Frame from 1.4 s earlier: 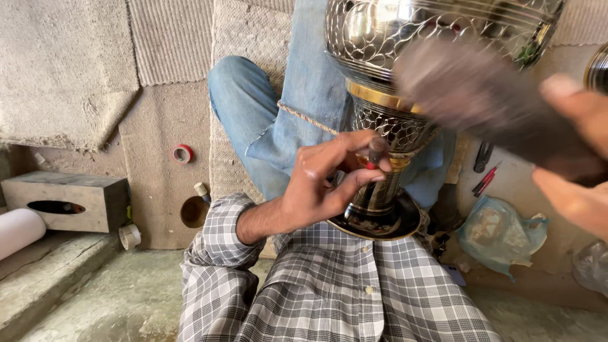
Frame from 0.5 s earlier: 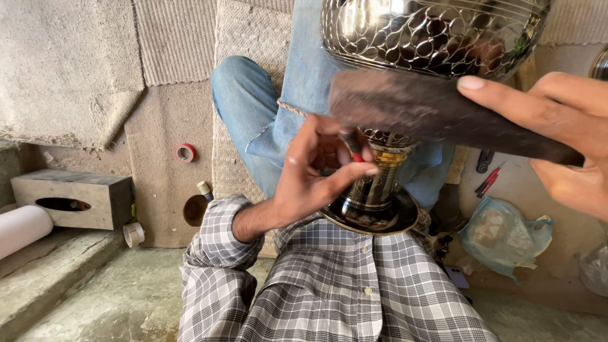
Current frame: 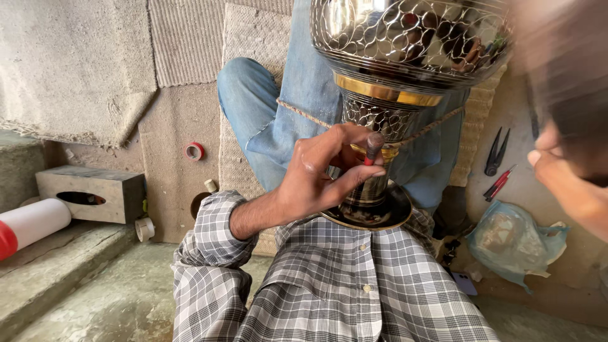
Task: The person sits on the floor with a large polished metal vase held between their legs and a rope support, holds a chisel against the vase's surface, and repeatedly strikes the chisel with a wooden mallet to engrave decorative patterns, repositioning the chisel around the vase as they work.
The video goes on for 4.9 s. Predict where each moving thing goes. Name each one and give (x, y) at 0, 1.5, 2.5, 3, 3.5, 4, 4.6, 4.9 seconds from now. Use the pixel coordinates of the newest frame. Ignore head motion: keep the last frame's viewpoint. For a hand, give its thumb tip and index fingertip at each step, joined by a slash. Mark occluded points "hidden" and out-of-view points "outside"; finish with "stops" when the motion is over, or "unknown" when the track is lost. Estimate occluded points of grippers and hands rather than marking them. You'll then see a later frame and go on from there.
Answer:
dark wooden mallet: (570, 81) (549, 232) (510, 123) (481, 123) (460, 137) (458, 199) (501, 217) (487, 199)
metal chisel with red grip: (371, 153) (429, 210) (393, 158) (364, 164) (361, 166) (299, 128) (294, 132) (301, 152)
large engraved metal vase: (394, 81) (394, 81) (394, 81) (394, 81) (394, 81) (409, 74) stops
left hand: (376, 170)/(363, 148) (401, 205)/(457, 204) (388, 175)/(401, 139) (375, 178)/(364, 154) (370, 174)/(352, 152) (316, 128)/(292, 112) (314, 136)/(286, 119) (318, 156)/(292, 137)
right hand: (532, 158)/(541, 143) (496, 218)/(533, 214) (557, 173)/(549, 121) (557, 153)/(509, 116) (565, 169)/(495, 119) (397, 249)/(421, 197) (407, 245)/(430, 210) (406, 234)/(429, 203)

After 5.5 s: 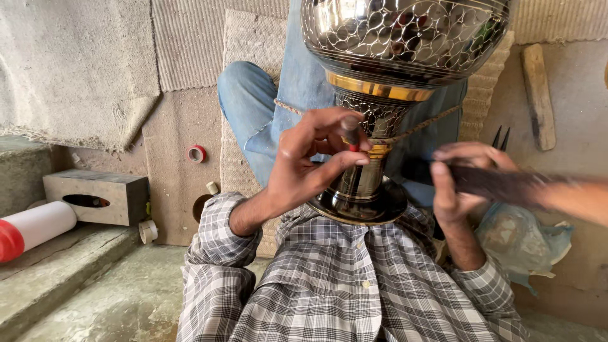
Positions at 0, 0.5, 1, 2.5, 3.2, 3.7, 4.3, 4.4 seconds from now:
dark wooden mallet: (518, 187) (558, 209) (588, 176) (454, 116) (589, 171) (531, 133) (560, 216) (484, 203)
metal chisel with red grip: (351, 137) (373, 147) (370, 146) (366, 150) (381, 152) (397, 164) (413, 195) (411, 195)
left hand: (361, 159)/(357, 119) (374, 161)/(379, 123) (375, 161)/(376, 123) (373, 163)/(362, 144) (379, 166)/(393, 132) (389, 176)/(417, 143) (384, 189)/(437, 178) (378, 190)/(434, 182)
right hand: (445, 162)/(498, 151) (501, 225)/(517, 173) (525, 182)/(545, 174) (521, 154)/(494, 112) (531, 172)/(541, 175) (498, 183)/(523, 149) (495, 216)/(514, 208) (494, 218)/(517, 204)

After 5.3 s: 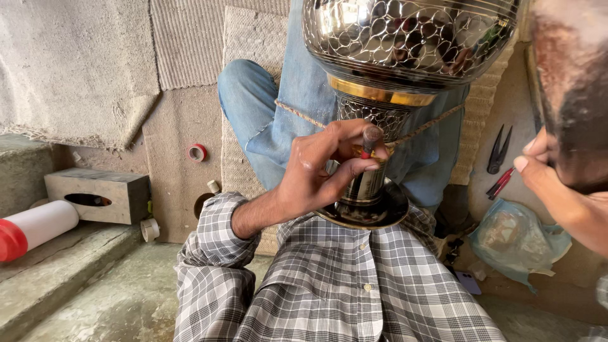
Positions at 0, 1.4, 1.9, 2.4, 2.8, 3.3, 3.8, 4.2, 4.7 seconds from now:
dark wooden mallet: (575, 100) (473, 120) (461, 137) (468, 143) (471, 160) (472, 176) (584, 217) (520, 112) (537, 101)
metal chisel with red grip: (368, 147) (351, 151) (354, 154) (377, 156) (407, 164) (409, 171) (398, 170) (376, 148) (352, 149)
left hand: (370, 161)/(373, 131) (365, 165)/(342, 143) (364, 164)/(345, 145) (381, 165)/(387, 139) (396, 178)/(430, 145) (393, 174)/(428, 160) (370, 166)/(417, 153) (372, 164)/(382, 123) (361, 163)/(349, 136)
right hand: (522, 167)/(530, 170) (543, 157)/(518, 124) (531, 158)/(513, 127) (522, 175)/(513, 113) (480, 193)/(509, 155) (457, 211)/(491, 183) (522, 203)/(550, 187) (521, 173)/(520, 135) unknown

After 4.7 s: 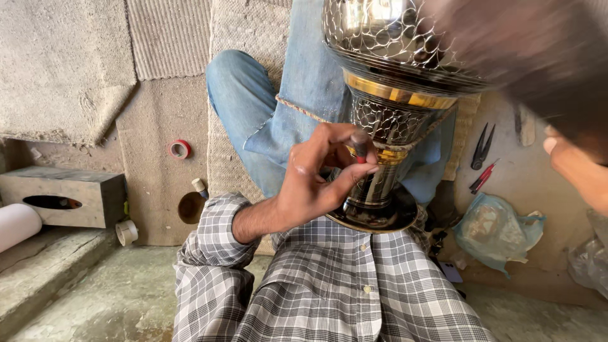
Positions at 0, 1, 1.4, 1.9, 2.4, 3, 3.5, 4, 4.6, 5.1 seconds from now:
dark wooden mallet: (530, 107) (564, 87) (499, 145) (523, 187) (548, 255) (564, 187) (491, 94) (462, 118) (442, 163) (482, 213)
metal chisel with red grip: (361, 150) (377, 156) (408, 169) (420, 195) (418, 209) (398, 167) (362, 164) (351, 165) (286, 136) (280, 143)
left hand: (370, 164)/(359, 137) (382, 174)/(378, 149) (397, 181)/(426, 154) (392, 196)/(445, 183) (385, 202)/(443, 202) (387, 182)/(414, 146) (370, 178)/(364, 149) (364, 178)/(348, 156) (310, 139)/(276, 129) (302, 150)/(273, 130)

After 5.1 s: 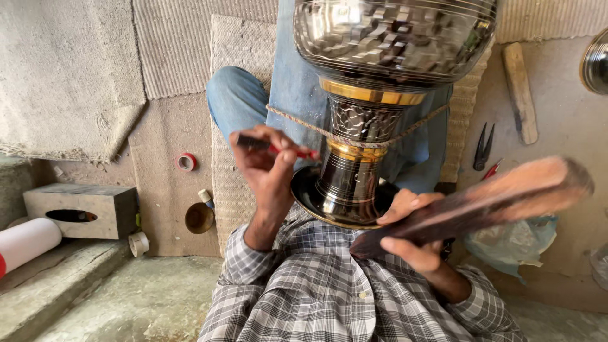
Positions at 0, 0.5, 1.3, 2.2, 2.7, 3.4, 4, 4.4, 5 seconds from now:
dark wooden mallet: (475, 206) (454, 198) (511, 192) (568, 150) (497, 154) (470, 97) (524, 80) (522, 114) (545, 175)
metal chisel with red grip: (274, 147) (282, 140) (329, 145) (368, 147) (396, 164) (362, 149) (372, 146) (383, 156) (398, 178)
left hand: (294, 152)/(267, 136) (297, 140)/(269, 130) (342, 166)/(333, 131) (371, 164)/(375, 126) (374, 172)/(407, 147) (366, 163)/(363, 129) (373, 164)/(378, 128) (375, 170)/(391, 133) (358, 183)/(417, 158)
right hand: (392, 236)/(413, 199) (389, 236)/(407, 202) (444, 172)/(503, 156) (513, 167)/(529, 171) (506, 198)/(513, 152) (525, 155)/(512, 100) (525, 160)/(527, 113) (498, 173)/(515, 140) (493, 191)/(510, 178)

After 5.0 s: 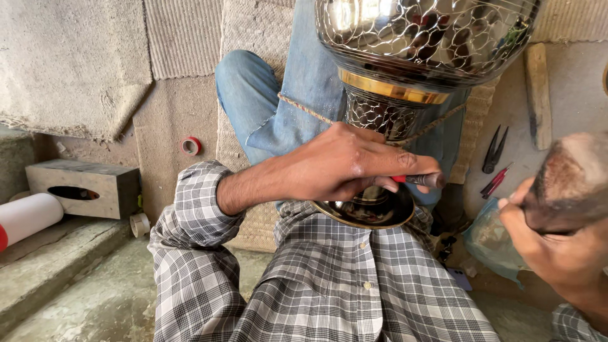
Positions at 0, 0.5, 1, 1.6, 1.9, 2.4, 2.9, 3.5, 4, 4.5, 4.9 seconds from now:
dark wooden mallet: (565, 185) (514, 162) (467, 125) (470, 126) (469, 120) (510, 85) (494, 130) (476, 181) (523, 185) (574, 238) outside
metal chisel with red grip: (414, 179) (383, 139) (368, 147) (360, 154) (357, 152) (364, 153) (391, 150) (421, 174) (423, 170) (411, 176) (404, 166)
left hand: (370, 180)/(437, 159) (383, 157)/(396, 122) (372, 160)/(372, 128) (370, 164)/(351, 141) (370, 165)/(348, 140) (375, 164)/(356, 143) (386, 162)/(396, 135) (401, 180)/(451, 160) (409, 182)/(452, 166) (384, 173)/(430, 159) (390, 176)/(413, 149)
right hand: (507, 198)/(528, 185) (507, 192)/(548, 156) (532, 169)/(526, 115) (547, 143)/(508, 108) (549, 142)/(507, 112) (543, 149)/(520, 127) (537, 170)/(543, 109) (476, 210)/(508, 187) (469, 205)/(521, 187) (532, 215)/(557, 214) (565, 208)/(579, 187)

